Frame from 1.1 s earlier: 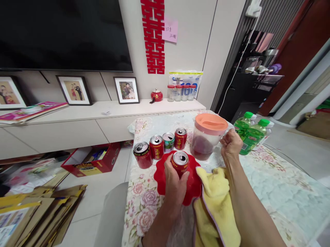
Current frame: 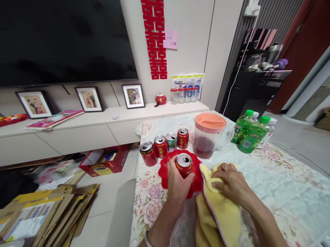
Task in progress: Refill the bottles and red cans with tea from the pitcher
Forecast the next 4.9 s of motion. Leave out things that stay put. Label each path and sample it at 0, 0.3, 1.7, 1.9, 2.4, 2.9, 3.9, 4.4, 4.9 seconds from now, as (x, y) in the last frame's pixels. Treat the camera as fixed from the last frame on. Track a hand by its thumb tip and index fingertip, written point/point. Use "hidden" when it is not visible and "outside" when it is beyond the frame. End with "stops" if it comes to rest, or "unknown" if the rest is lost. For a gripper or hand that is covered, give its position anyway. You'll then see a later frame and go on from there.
red drink can: (184, 165) (187, 169) (188, 170) (188, 171) (191, 172) (191, 171) (194, 174) (190, 167) (194, 170)
yellow cloth: (218, 206) (218, 204) (216, 207) (215, 205) (208, 217) (209, 213) (208, 212) (207, 212) (207, 210)
left hand: (190, 173)/(178, 157) (192, 176)/(181, 160) (195, 175)/(182, 160) (196, 174)/(182, 159) (194, 173)/(186, 162) (197, 174)/(185, 161) (207, 184)/(193, 160) (200, 174)/(185, 156) (198, 176)/(190, 156)
right hand: (215, 182)/(214, 183) (222, 170)/(223, 172) (220, 169)/(215, 172) (220, 168)/(216, 171) (205, 176)/(198, 178) (208, 174)/(201, 173) (207, 165)/(199, 160) (204, 169)/(198, 160) (210, 172)/(204, 158)

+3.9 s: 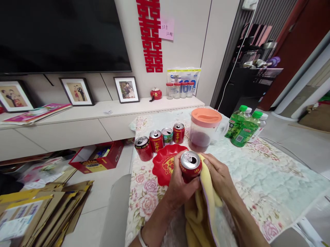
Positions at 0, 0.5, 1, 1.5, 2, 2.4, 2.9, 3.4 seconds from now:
red drink can: (190, 167) (186, 161) (190, 163) (180, 159) (184, 160) (191, 162) (186, 159) (184, 158)
left hand: (202, 176)/(188, 154) (195, 167)/(181, 150) (194, 169)/(185, 150) (183, 161)/(173, 148) (189, 163)/(177, 148) (188, 163)/(186, 150) (183, 160)/(184, 149) (183, 161)/(178, 151)
right hand: (202, 159)/(194, 154) (200, 163)/(194, 154) (205, 165)/(199, 152) (195, 163)/(188, 158) (198, 169)/(194, 156) (205, 168)/(203, 151) (200, 162)/(192, 153) (197, 167)/(192, 159)

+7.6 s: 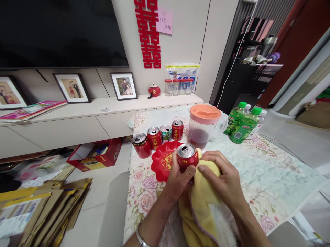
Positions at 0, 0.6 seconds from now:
right hand: (200, 165)/(201, 162) (204, 159)/(198, 148)

